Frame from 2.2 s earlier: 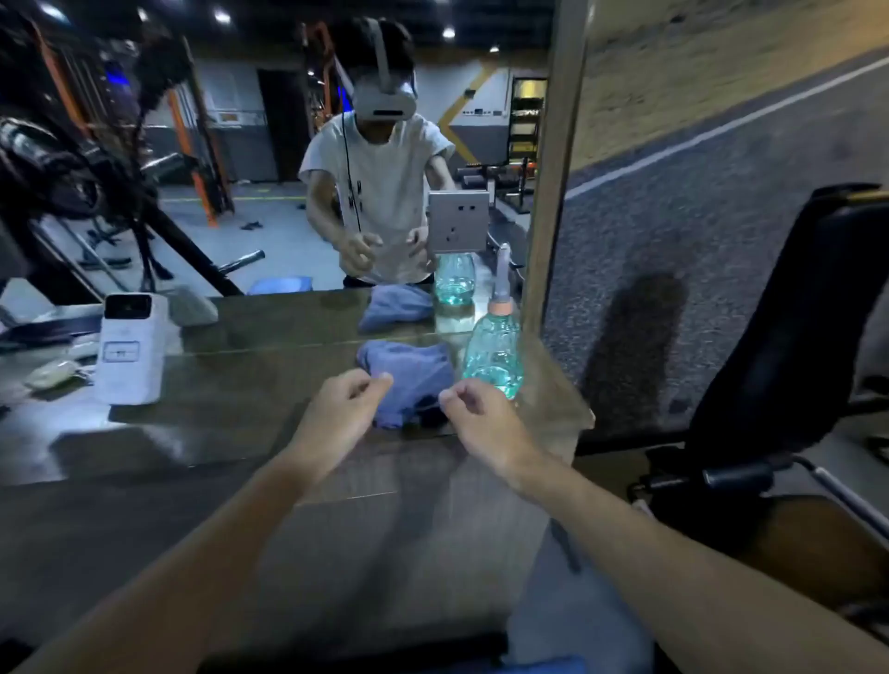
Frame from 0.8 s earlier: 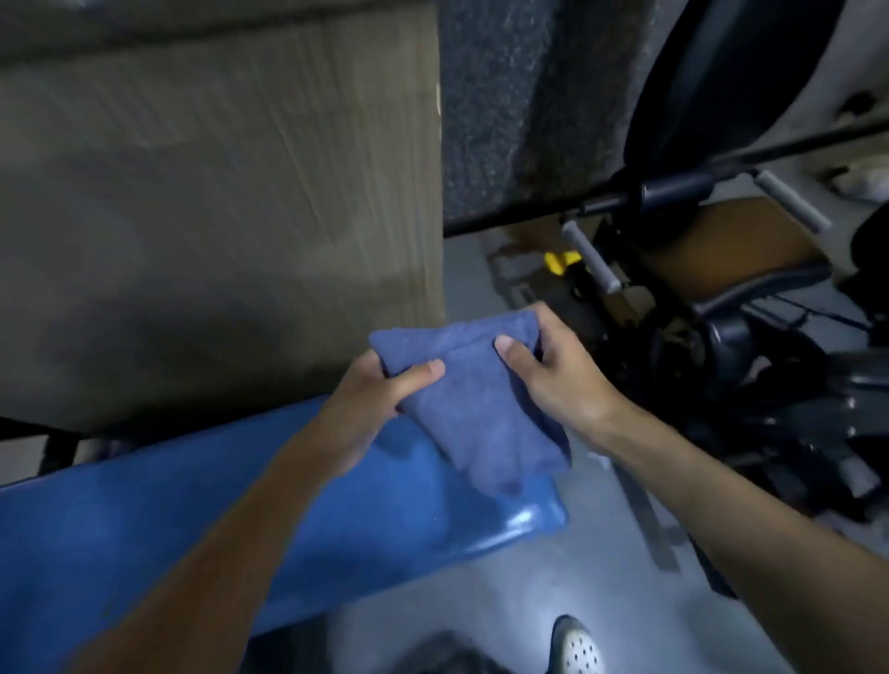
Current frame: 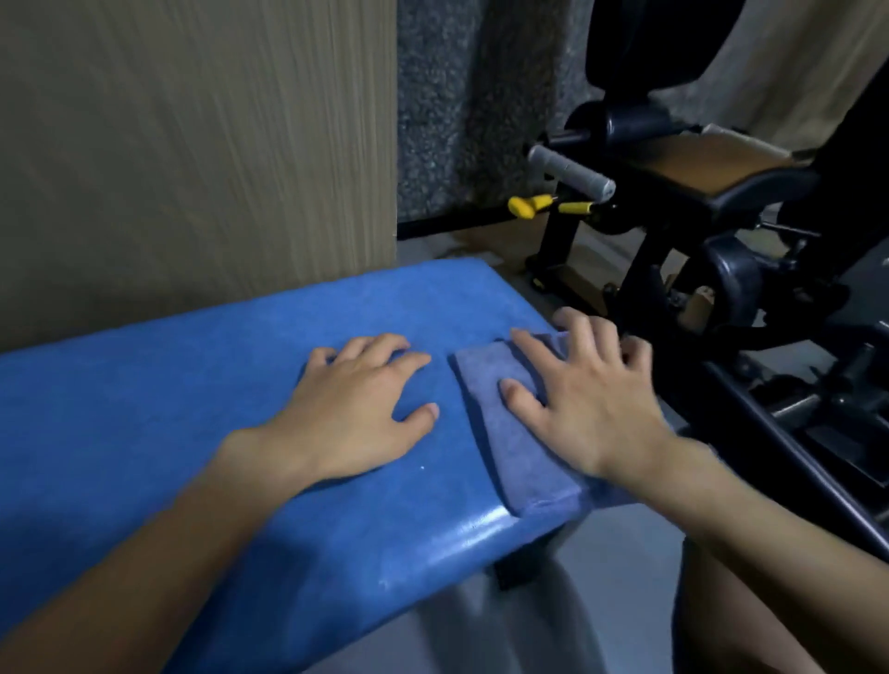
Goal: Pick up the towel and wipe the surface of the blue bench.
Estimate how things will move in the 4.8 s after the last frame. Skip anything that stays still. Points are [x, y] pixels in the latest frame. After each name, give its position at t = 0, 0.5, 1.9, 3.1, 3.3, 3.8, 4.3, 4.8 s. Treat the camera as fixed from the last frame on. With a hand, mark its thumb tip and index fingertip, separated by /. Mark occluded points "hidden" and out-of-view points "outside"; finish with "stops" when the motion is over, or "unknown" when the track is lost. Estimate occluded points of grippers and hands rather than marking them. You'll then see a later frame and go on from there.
purple-blue towel: [545, 424] [571, 404] [524, 357] [492, 395] [496, 323] [483, 458] [493, 348] [469, 318]
left hand: [437, 406]/[427, 351] [440, 434]/[440, 367] [404, 426]/[401, 357] [353, 404]/[371, 354] [356, 406]/[367, 355] [352, 403]/[367, 352] [349, 401]/[366, 354] [334, 401]/[350, 356]
right hand: [501, 386]/[516, 342] [540, 383]/[532, 333] [498, 344]/[493, 304] [457, 391]/[430, 344] [472, 302]/[466, 279] [455, 480]/[405, 419] [451, 351]/[440, 311] [441, 314]/[435, 282]

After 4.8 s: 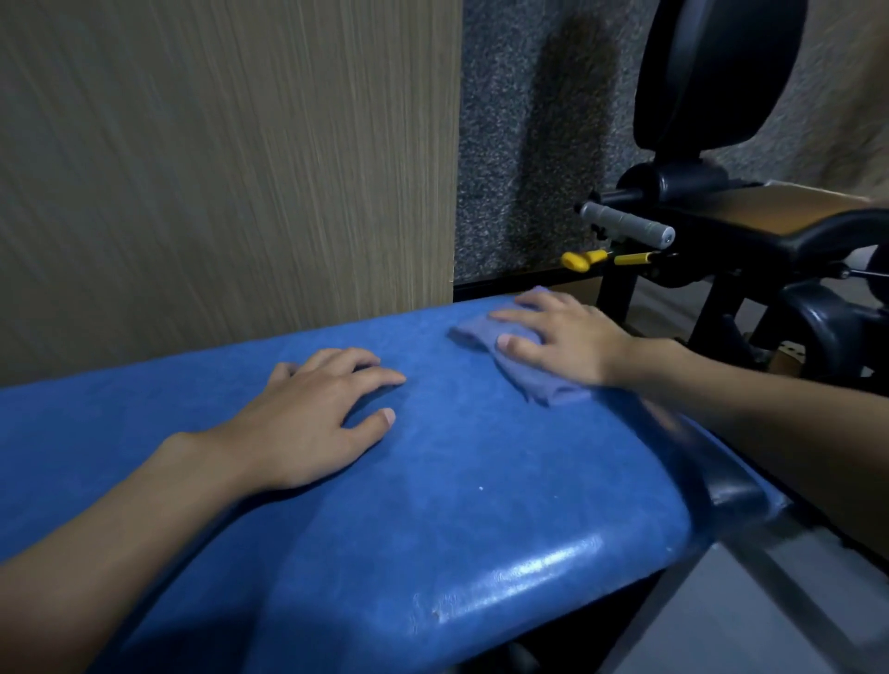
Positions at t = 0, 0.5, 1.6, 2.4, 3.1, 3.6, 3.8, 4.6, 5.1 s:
purple-blue towel: [528, 347] [522, 477] [481, 409] [418, 512] [350, 351] [474, 508] [388, 412] [406, 478] [344, 416]
left hand: [390, 410]/[406, 376] [373, 406]/[399, 373] [344, 414]/[368, 376] [337, 393]/[357, 362] [397, 350]/[385, 318] [512, 567]/[538, 455] [426, 430]/[435, 365] [444, 511]/[466, 420] [397, 431]/[399, 372]
right hand: [499, 339]/[492, 313] [480, 515]/[428, 444] [443, 416]/[413, 374] [430, 426]/[390, 391] [546, 388]/[506, 362] [550, 381]/[515, 350] [510, 419]/[480, 368] [496, 411]/[475, 368] [492, 418]/[476, 365]

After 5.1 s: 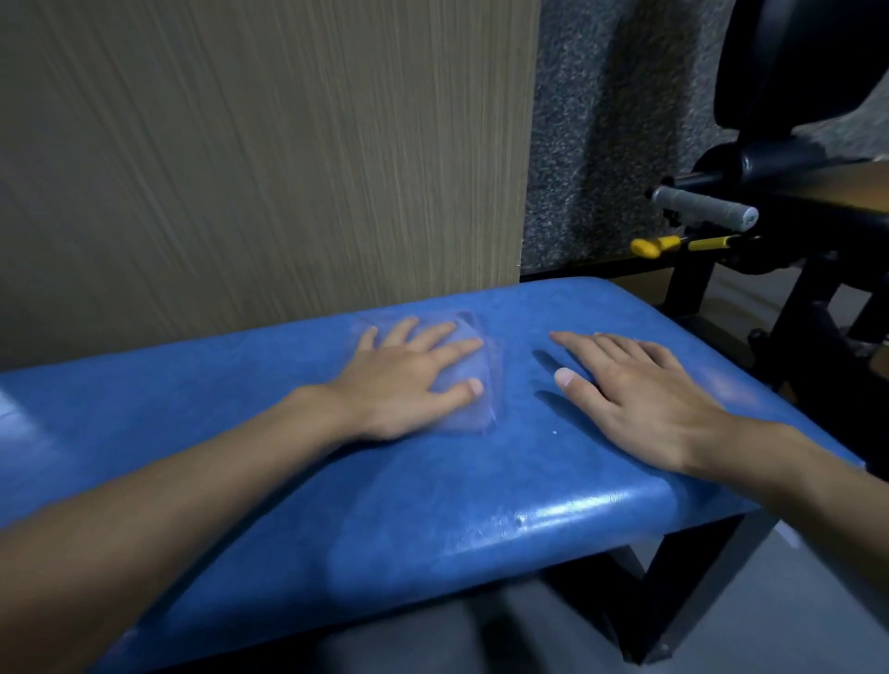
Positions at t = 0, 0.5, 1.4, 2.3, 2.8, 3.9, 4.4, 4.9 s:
purple-blue towel: [431, 372] [393, 362] [369, 348] [341, 351] [399, 491] [329, 456] [292, 397] [280, 389]
left hand: [478, 385]/[476, 339] [421, 367]/[430, 328] [389, 352]/[403, 319] [364, 356]/[377, 322] [422, 536]/[468, 439] [342, 478]/[389, 404] [311, 407]/[340, 358] [290, 398]/[328, 351]
right hand: [566, 371]/[548, 332] [545, 386]/[524, 349] [492, 405]/[478, 367] [479, 406]/[471, 369] [482, 398]/[473, 368] [421, 422]/[433, 381] [421, 414]/[429, 385] [364, 445]/[393, 389]

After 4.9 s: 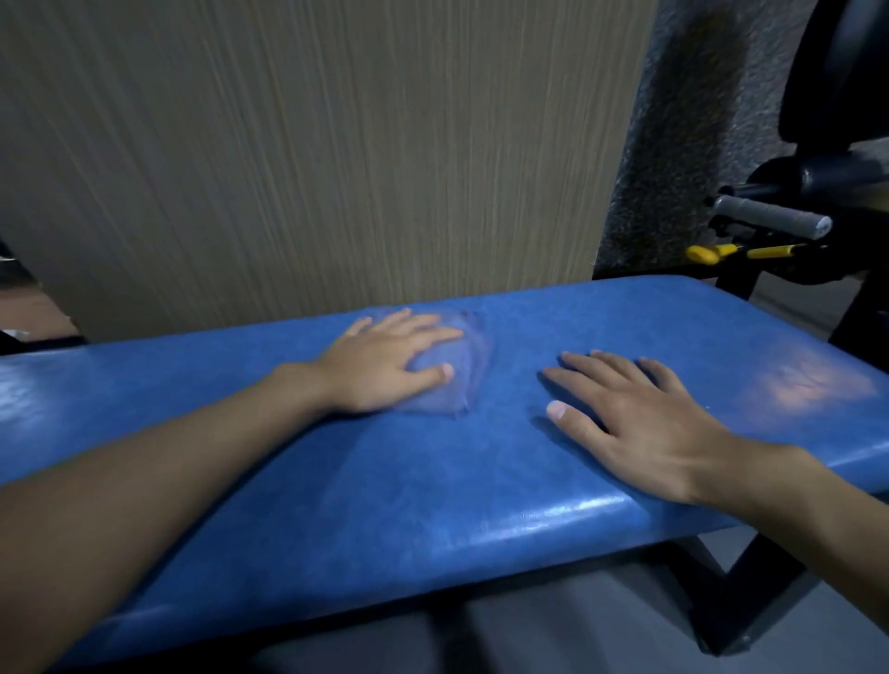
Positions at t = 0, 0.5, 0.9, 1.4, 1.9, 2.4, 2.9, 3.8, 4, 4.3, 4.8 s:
purple-blue towel: [424, 361] [459, 451] [389, 364] [425, 465] [324, 337] [382, 482] [300, 341] [280, 352] [323, 488] [303, 408] [284, 441]
left hand: [447, 367]/[457, 329] [499, 479]/[517, 402] [411, 370]/[418, 331] [451, 495]/[486, 412] [351, 330]/[354, 312] [393, 514]/[440, 429] [334, 345]/[336, 320] [312, 357]/[315, 329] [340, 519]/[391, 427] [309, 415]/[345, 366] [301, 459]/[344, 389]
right hand: [563, 404]/[538, 364] [570, 393]/[540, 360] [542, 406]/[509, 368] [529, 405]/[510, 365] [483, 418]/[478, 378] [485, 419]/[480, 369] [450, 431]/[454, 388] [438, 419]/[441, 384] [447, 417]/[441, 383] [418, 430]/[423, 387] [419, 426]/[421, 391]

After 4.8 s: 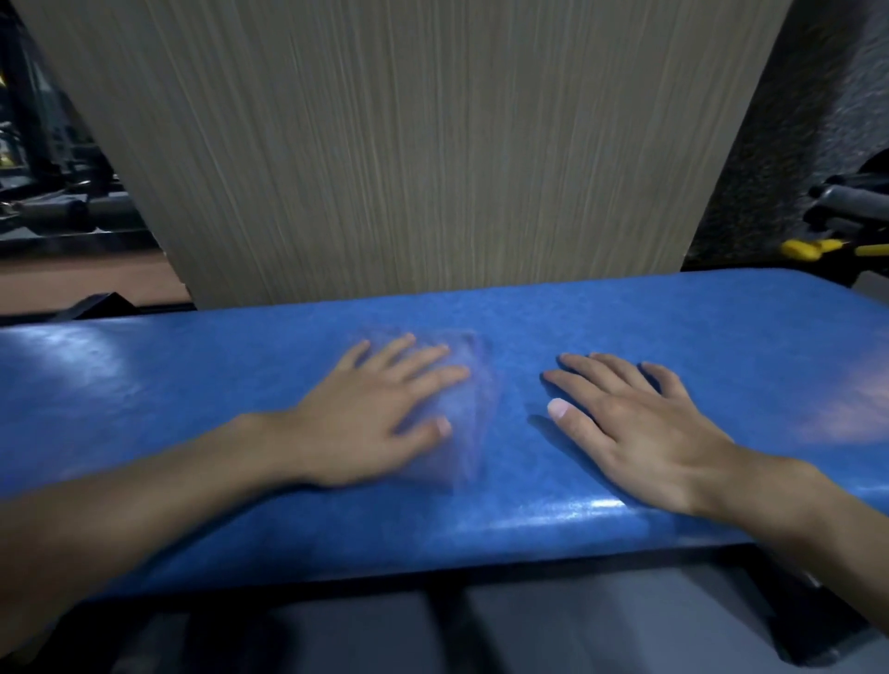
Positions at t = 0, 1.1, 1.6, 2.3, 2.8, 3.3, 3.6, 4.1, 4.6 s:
purple-blue towel: [417, 406] [411, 415] [342, 364] [288, 324] [347, 404] [289, 369] [331, 454] [311, 422] [314, 364]
left hand: [442, 423]/[464, 362] [420, 434]/[448, 372] [363, 373]/[370, 330] [322, 327]/[318, 304] [358, 420]/[383, 365] [317, 373]/[324, 335] [340, 437]/[360, 381] [135, 450]/[135, 402] [68, 438]/[79, 407]
right hand: [564, 400]/[538, 370] [508, 401]/[495, 363] [505, 408]/[490, 374] [469, 416]/[465, 374] [444, 412]/[442, 369] [442, 414]/[440, 380] [393, 364]/[393, 330] [230, 456]/[249, 388] [244, 385]/[264, 345]

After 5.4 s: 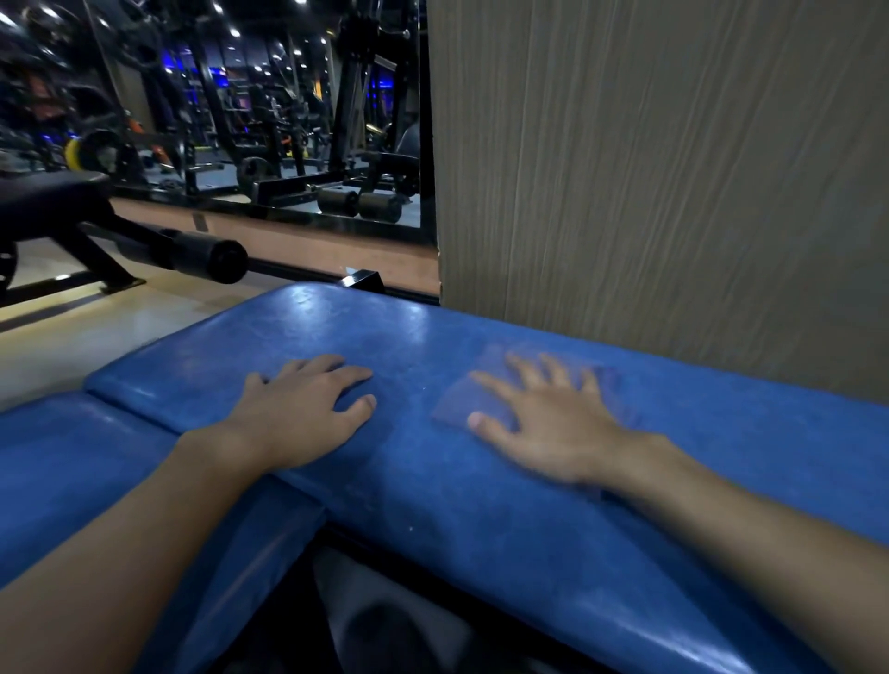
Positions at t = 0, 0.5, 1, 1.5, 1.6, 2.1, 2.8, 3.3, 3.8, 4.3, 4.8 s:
purple-blue towel: [531, 410] [580, 367] [406, 447] [524, 359] [460, 381] [520, 352] [445, 364] [368, 383] [488, 340] [298, 406] [460, 335]
left hand: [372, 393]/[370, 364] [352, 399]/[354, 367] [301, 376]/[310, 351] [310, 383]/[317, 354] [302, 377]/[315, 357] [280, 370]/[294, 344] [249, 361]/[269, 340] [259, 372]/[273, 342] [252, 365]/[271, 339] [218, 364]/[232, 337] [220, 366]/[235, 339]
right hand: [472, 416]/[475, 368] [537, 351]/[541, 331] [356, 481]/[339, 413] [475, 355]/[482, 329] [407, 391]/[411, 349] [480, 340]/[484, 321] [405, 363]/[404, 335] [318, 401]/[315, 359] [458, 322]/[463, 308] [240, 439]/[244, 389] [425, 313]/[433, 300]

